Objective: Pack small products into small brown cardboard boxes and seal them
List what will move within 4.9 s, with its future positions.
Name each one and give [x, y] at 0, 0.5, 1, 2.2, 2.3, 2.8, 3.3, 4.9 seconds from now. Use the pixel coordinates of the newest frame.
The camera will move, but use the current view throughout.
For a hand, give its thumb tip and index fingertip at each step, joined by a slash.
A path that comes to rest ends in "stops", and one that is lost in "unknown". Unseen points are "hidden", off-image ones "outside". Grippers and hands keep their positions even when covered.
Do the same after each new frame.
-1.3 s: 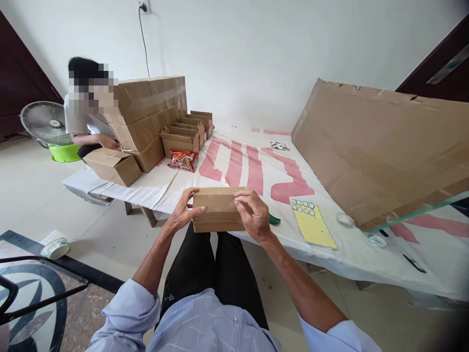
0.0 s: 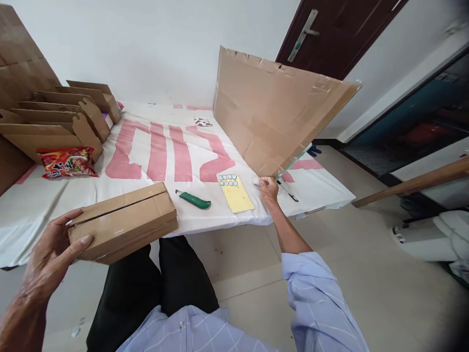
right hand: [260, 181]/[259, 181] [255, 181]/[256, 181] [253, 178]/[253, 179] [250, 180]/[255, 181] [249, 180]/[254, 182] [249, 179]/[250, 178] [249, 179]/[250, 177] [251, 177]/[254, 175]

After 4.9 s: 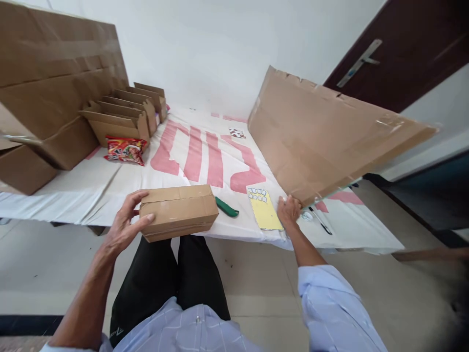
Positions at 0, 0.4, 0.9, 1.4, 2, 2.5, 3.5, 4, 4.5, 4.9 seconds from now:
small brown cardboard box: hidden [171, 218] [166, 222] [164, 220] [161, 229] [160, 243] [160, 254] [172, 248] [157, 252] [156, 234]
white Super Meal snack packet: hidden hidden hidden [175, 220] [175, 226] [169, 234] [172, 239] [181, 232] [176, 222] [178, 208]
right hand: [281, 197]/[283, 196] [266, 193]/[263, 191] [210, 206]/[209, 200] [217, 227]/[210, 234] [206, 236]/[190, 233] [222, 237]/[213, 237] [204, 231]/[198, 233] [210, 229]/[205, 227] [199, 211]/[199, 217] [200, 190]/[196, 197]

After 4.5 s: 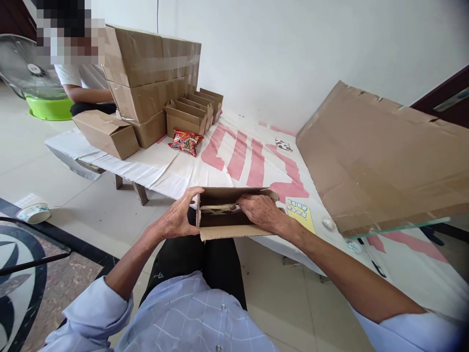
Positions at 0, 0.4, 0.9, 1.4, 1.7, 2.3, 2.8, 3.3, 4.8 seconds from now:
small brown cardboard box: [234, 213] [231, 203] [223, 179] [232, 177] stops
white Super Meal snack packet: [221, 208] [233, 194] [278, 176] [248, 203] [237, 208] [234, 218] [231, 223] [222, 193] [208, 138]
left hand: [196, 227]/[206, 190] [203, 220]/[205, 178] [206, 187]/[202, 150] [210, 200]/[211, 190] [214, 197]/[211, 202] [215, 207]/[211, 212] [214, 217]/[210, 217] [204, 188]/[196, 187] [194, 137]/[185, 141]
right hand: [244, 204]/[242, 210] [257, 184]/[250, 190] [314, 164]/[304, 172] [270, 189]/[266, 198] [261, 194]/[250, 192] [241, 224]/[238, 215] [239, 231]/[238, 221] [231, 195]/[229, 192] [219, 136]/[222, 143]

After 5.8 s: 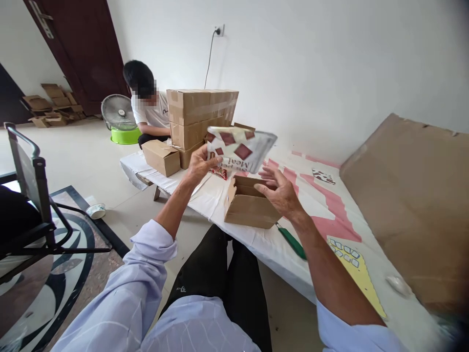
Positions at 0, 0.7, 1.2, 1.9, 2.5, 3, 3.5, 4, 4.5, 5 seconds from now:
small brown cardboard box: [251, 203] [254, 202] [262, 201] [265, 202] [236, 205] [248, 217] [262, 217] stops
white Super Meal snack packet: [240, 149] [195, 165] [197, 191] stops
small blue-bordered white sticker: hidden hidden [240, 197] [239, 201] hidden hidden [232, 213] [236, 215] [241, 215] [245, 213]
left hand: [227, 161]/[220, 155] [190, 174]/[185, 171] [191, 194]/[185, 191] [244, 223]/[242, 185] unknown
right hand: [253, 180]/[257, 167] [271, 210]/[267, 212] [281, 215]/[281, 217] [283, 220]/[281, 220] [217, 224]/[216, 228] [269, 232]/[261, 231] [287, 237]/[282, 233] [289, 237]/[285, 234] [292, 237]/[288, 233] [295, 223]/[289, 217]

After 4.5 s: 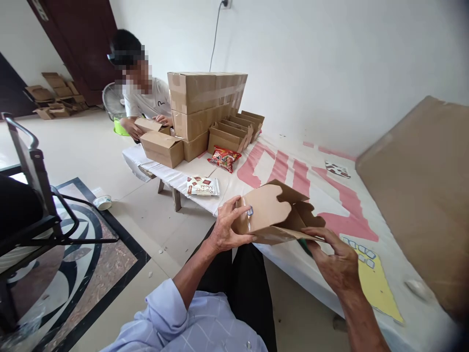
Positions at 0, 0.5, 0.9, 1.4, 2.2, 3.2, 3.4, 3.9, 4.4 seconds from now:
small brown cardboard box: [276, 213] [274, 212] [275, 213] [279, 218] [284, 225] stops
small blue-bordered white sticker: [250, 211] [254, 209] [263, 217] [270, 222] [279, 226] stops
left hand: [255, 241]/[250, 206] [260, 242]/[254, 205] [267, 247]/[259, 211] [270, 251]/[265, 216] [275, 254]/[270, 221] [275, 254]/[272, 221] [275, 254]/[272, 221] stops
right hand: [307, 237]/[303, 232] [315, 225]/[308, 218] [281, 223]/[272, 223] [283, 227]/[272, 225] [287, 227]/[285, 227] [282, 222]/[284, 230] stops

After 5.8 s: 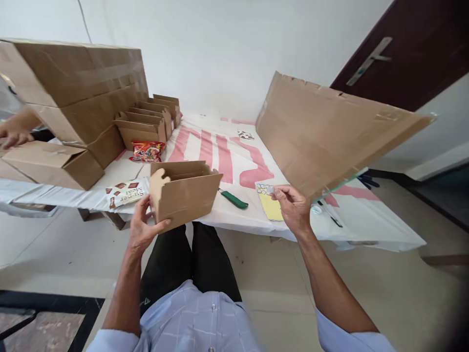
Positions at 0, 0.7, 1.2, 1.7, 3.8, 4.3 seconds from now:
small brown cardboard box: [185, 195] [166, 192] [157, 193] stops
small blue-bordered white sticker: [273, 194] [266, 199] stops
left hand: [171, 218]/[151, 195] [164, 216]/[145, 203] [156, 216]/[141, 208] [156, 217]/[140, 208] [154, 222]/[137, 214] [157, 219]/[139, 211]
right hand: [272, 189]/[271, 193] [266, 199]/[264, 203] [265, 198]/[261, 201] [262, 200]/[259, 203] [264, 203]/[259, 201] [268, 200]/[262, 199]

